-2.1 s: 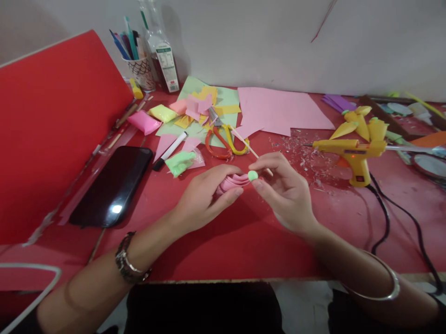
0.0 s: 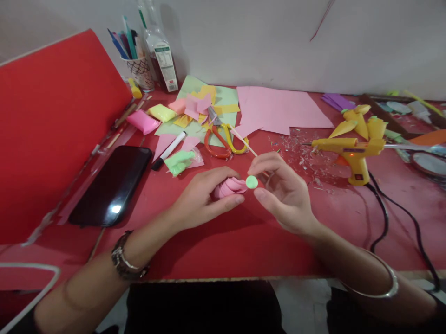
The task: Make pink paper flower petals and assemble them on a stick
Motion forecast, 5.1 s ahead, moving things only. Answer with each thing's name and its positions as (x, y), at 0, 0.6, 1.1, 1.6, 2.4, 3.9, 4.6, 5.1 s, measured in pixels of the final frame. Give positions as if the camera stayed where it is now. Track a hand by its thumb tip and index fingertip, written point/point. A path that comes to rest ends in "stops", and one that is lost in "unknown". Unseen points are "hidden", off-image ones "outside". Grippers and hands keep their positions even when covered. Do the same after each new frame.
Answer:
pink paper flower bud with green clay tip: (231, 187) (231, 188) (231, 189) (232, 187) (229, 191) (228, 195) (227, 204) (227, 204)
left hand: (242, 196)/(242, 186) (242, 194)/(242, 188) (243, 196)/(242, 190) (241, 191)/(243, 183) (238, 194)/(234, 189) (241, 200)/(235, 193) (239, 209)/(234, 210) (240, 210)/(236, 212)

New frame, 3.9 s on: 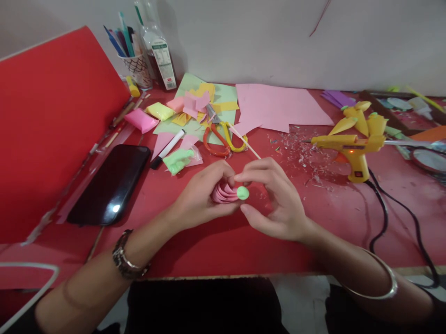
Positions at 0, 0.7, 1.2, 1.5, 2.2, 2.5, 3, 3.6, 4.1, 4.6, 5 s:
pink paper flower bud with green clay tip: (226, 193) (226, 202) (226, 202) (226, 203) (230, 191) (231, 192) (231, 191) (231, 193) (226, 203) (227, 200) (228, 198)
left hand: (240, 198)/(234, 191) (238, 207)/(233, 208) (239, 208)/(235, 209) (238, 208)/(235, 210) (236, 192)/(237, 189) (239, 194)/(237, 189) (237, 193)/(237, 189) (240, 194)/(237, 189) (240, 210)/(232, 208) (239, 207)/(239, 200) (237, 205)/(240, 196)
right hand: (243, 203)/(236, 187) (242, 208)/(240, 201) (243, 209)/(241, 204) (244, 209)/(242, 206) (243, 201)/(247, 194) (245, 198)/(248, 197) (244, 201)/(247, 195) (245, 199)/(246, 198) (239, 214)/(237, 204) (243, 208)/(245, 202) (245, 202)/(244, 193)

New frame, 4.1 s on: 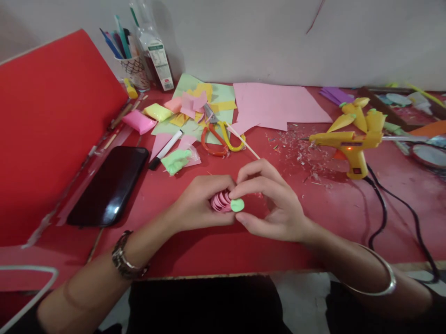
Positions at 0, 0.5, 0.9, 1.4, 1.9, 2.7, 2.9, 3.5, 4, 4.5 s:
pink paper flower bud with green clay tip: (223, 202) (224, 199) (225, 197) (224, 197) (224, 197) (230, 186) (230, 188) (228, 193) (211, 167) (221, 177)
left hand: (237, 209)/(229, 207) (236, 206)/(236, 198) (235, 203)/(237, 194) (234, 202)/(236, 193) (236, 203)/(237, 194) (235, 195)/(241, 189) (235, 197)/(241, 194) (235, 199)/(238, 201) (226, 174)/(232, 164) (235, 185)/(238, 177)
right hand: (236, 212)/(233, 203) (240, 206)/(241, 200) (242, 201)/(240, 191) (240, 202)/(239, 194) (242, 203)/(240, 195) (250, 185)/(247, 178) (250, 184)/(248, 178) (246, 190)/(245, 188) (231, 191)/(229, 182) (220, 204)/(221, 207)

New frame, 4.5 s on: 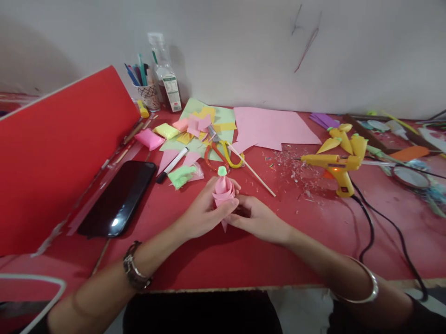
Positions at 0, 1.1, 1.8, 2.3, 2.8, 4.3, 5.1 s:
pink paper flower bud with green clay tip: (224, 193) (238, 181) (238, 181) (238, 181) (238, 181) (241, 185) (219, 173)
plastic packet of green clay: (183, 175) (218, 192) (222, 200) (223, 202) (207, 180) (187, 176) (187, 176)
left hand: (236, 200)/(239, 193) (217, 196)/(218, 189) (228, 200)/(220, 198) (232, 202)/(221, 202) (210, 183)/(205, 179) (248, 193)/(232, 181) (228, 180)/(225, 184)
right hand: (222, 217)/(222, 220) (241, 193)/(239, 194) (232, 204)/(225, 200) (232, 206)/(233, 209) (245, 188)/(253, 187) (258, 173)/(256, 176) (252, 180)/(247, 179)

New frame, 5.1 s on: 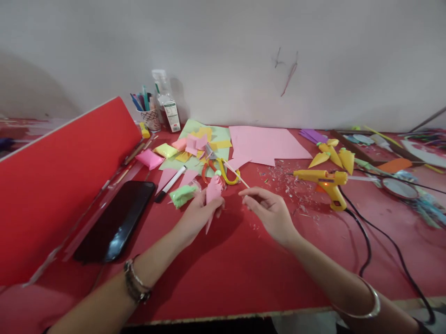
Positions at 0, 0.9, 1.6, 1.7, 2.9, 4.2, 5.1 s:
pink paper flower bud with green clay tip: (214, 192) (229, 206) (229, 209) (229, 209) (226, 205) stops
plastic packet of green clay: (184, 195) (184, 195) (184, 195) (184, 195) (196, 188) (224, 211) (211, 195)
left hand: (223, 198)/(221, 202) (236, 217)/(239, 209) (235, 220)/(240, 209) (236, 219)/(240, 210) (203, 195)/(199, 181) (235, 215)/(235, 196) (218, 196)/(218, 178)
right hand: (245, 198)/(241, 197) (244, 204)/(240, 203) (241, 205)/(234, 204) (242, 206)/(235, 202) (256, 195)/(251, 197) (234, 214)/(229, 218) (246, 199)/(244, 200)

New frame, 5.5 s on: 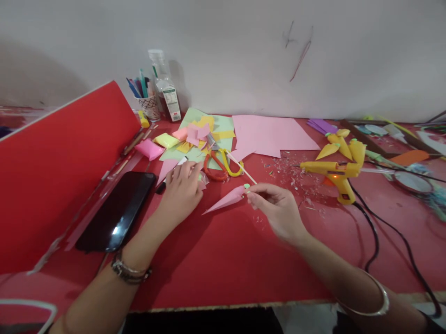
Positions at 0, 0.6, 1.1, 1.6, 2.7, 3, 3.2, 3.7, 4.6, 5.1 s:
pink paper flower bud with green clay tip: (229, 198) (236, 197) (230, 183) (222, 177) (215, 173) (216, 173) (216, 173) (217, 173) (220, 176) (226, 193)
plastic packet of green clay: (201, 181) (187, 185) stops
left hand: (197, 183)/(202, 165) (228, 203)/(230, 200) (221, 192)/(223, 185) (222, 187)/(225, 184) (217, 185)/(218, 185) (218, 184)/(219, 183) (219, 184)/(220, 185) (220, 186)/(220, 184) (221, 187)/(222, 188) (216, 205)/(209, 201)
right hand: (247, 194)/(248, 196) (246, 195)/(247, 196) (258, 182)/(248, 180) (256, 182)/(251, 175) (242, 202)/(240, 207) (241, 200)/(236, 197) (242, 200)/(236, 201) (244, 197)/(244, 196) (251, 188)/(248, 186) (250, 188)/(248, 187)

